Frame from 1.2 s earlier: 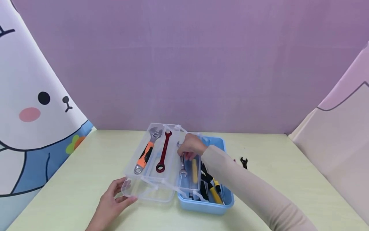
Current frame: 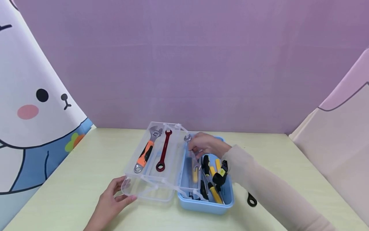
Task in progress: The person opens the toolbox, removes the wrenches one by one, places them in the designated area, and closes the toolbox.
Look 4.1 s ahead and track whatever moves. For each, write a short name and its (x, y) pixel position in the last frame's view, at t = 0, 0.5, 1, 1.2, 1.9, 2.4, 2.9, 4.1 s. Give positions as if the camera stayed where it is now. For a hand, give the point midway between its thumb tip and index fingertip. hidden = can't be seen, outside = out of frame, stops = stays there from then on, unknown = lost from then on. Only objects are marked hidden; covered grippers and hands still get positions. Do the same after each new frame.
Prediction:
silver open-ended wrench: (193, 153) (215, 149) (230, 154) (237, 156) (256, 171) (261, 175) (261, 178) (263, 181)
right hand: (189, 149) (209, 143) (223, 147) (230, 149) (249, 164) (254, 170) (256, 173) (260, 177)

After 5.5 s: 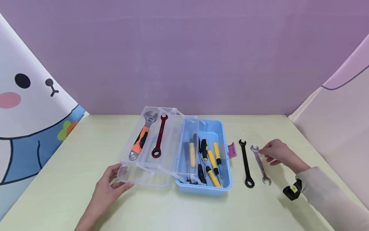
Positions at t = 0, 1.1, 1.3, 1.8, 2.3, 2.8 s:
right hand: (261, 154) (252, 136) (248, 133) (234, 129) (218, 121) (195, 117)

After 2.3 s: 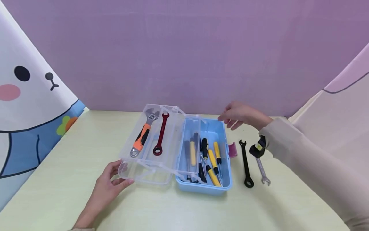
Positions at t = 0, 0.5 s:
right hand: (220, 121) (197, 116)

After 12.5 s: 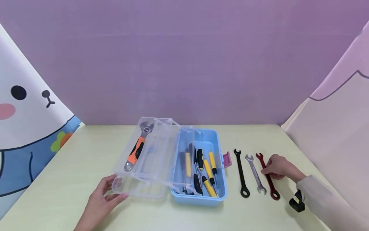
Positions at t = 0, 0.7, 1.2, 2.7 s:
right hand: (265, 172) (261, 161) (248, 147) (193, 131)

